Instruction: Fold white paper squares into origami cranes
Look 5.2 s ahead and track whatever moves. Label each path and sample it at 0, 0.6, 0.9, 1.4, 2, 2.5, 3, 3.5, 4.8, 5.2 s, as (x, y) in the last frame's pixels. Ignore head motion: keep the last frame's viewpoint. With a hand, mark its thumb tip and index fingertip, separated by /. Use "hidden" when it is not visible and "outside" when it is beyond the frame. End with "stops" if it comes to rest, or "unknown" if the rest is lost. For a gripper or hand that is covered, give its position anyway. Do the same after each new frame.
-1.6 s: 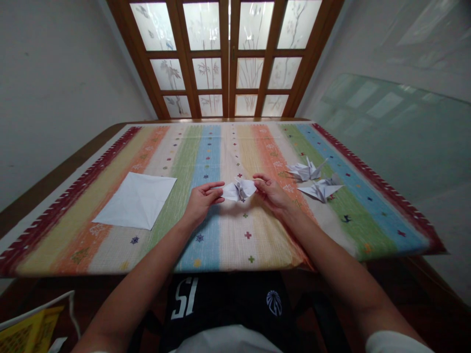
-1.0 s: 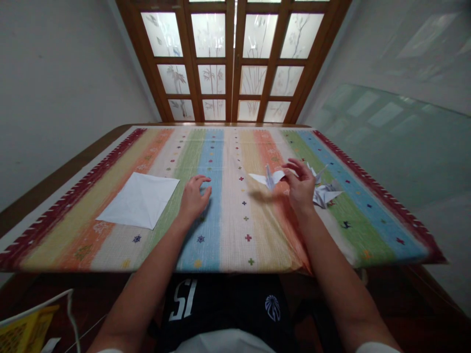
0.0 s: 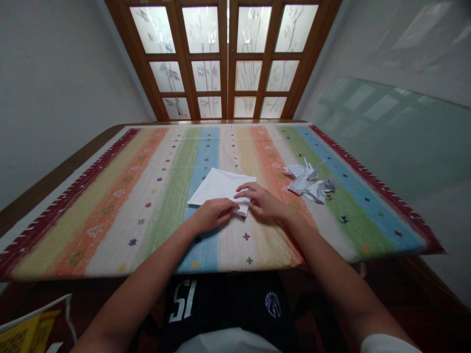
white paper square: (222, 190) (231, 184) (231, 185) (229, 190) (224, 195) (223, 192) (225, 194) (231, 195) (231, 192) (237, 203)
left hand: (230, 214)/(240, 212) (213, 200)/(213, 181) (211, 192)/(207, 176) (220, 200)/(224, 193) (230, 210)/(228, 208) (228, 206)/(226, 209) (226, 206)/(229, 207) (227, 207)/(231, 203) (230, 202)/(231, 194) (233, 207)/(234, 197)
right hand: (251, 204)/(235, 200) (256, 187)/(256, 192) (255, 190)/(256, 169) (245, 202)/(239, 201) (248, 217)/(236, 208) (244, 203)/(242, 200) (241, 202)/(237, 184) (244, 193)/(241, 192) (240, 200)/(239, 188) (237, 199)/(234, 199)

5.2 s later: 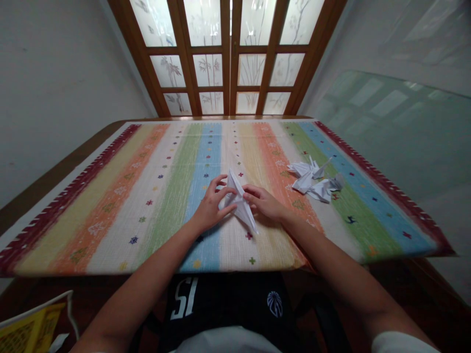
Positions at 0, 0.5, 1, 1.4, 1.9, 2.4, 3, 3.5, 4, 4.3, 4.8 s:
white paper square: (240, 202) (242, 204) (245, 207) (241, 196) (237, 190) (234, 195) (237, 203) stops
left hand: (235, 205)/(236, 195) (236, 210)/(248, 196) (233, 216)/(239, 207) (233, 212)/(232, 209) (230, 197)/(221, 184) (225, 199)/(226, 187) (225, 210)/(235, 208) (233, 211)/(231, 213) (231, 208)/(235, 206) (233, 205)/(234, 203) (232, 205)/(235, 197)
right hand: (240, 197)/(236, 197) (240, 195)/(241, 198) (251, 196)/(242, 192) (260, 198)/(248, 201) (245, 196)/(252, 184) (239, 207)/(233, 191) (245, 216)/(242, 210) (243, 210)/(243, 210) (242, 203)/(239, 193) (245, 199)/(239, 188) (243, 200)/(240, 201)

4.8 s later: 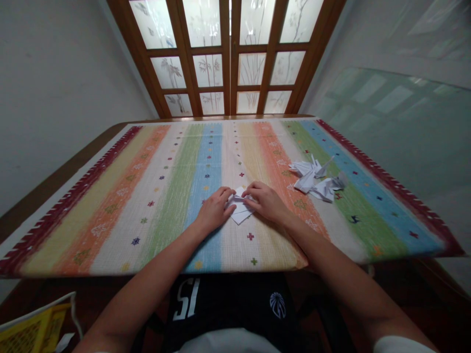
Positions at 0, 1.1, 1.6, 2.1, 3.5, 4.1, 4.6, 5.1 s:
left hand: (233, 206)/(236, 197) (234, 209)/(231, 207) (237, 212)/(238, 207) (235, 207)/(237, 202) (236, 210)/(236, 205) (241, 222)/(241, 196) (245, 224)/(240, 191) (244, 215)/(238, 188)
right hand: (244, 200)/(241, 201) (244, 212)/(244, 207) (246, 206)/(245, 211) (245, 205)/(243, 197) (251, 198)/(250, 194) (250, 197)/(247, 192) (250, 187)/(253, 184) (239, 210)/(240, 206)

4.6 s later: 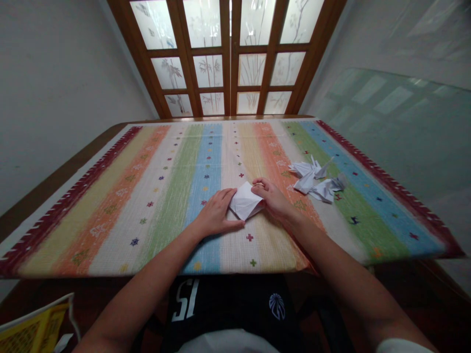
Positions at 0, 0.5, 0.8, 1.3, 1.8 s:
left hand: (244, 225)/(240, 192) (244, 216)/(237, 189) (240, 210)/(238, 190) (233, 207)/(237, 190) (232, 206)/(239, 194)
right hand: (250, 188)/(253, 185) (238, 210)/(239, 206) (237, 208)/(243, 209) (240, 202)/(241, 192) (245, 198)/(246, 196)

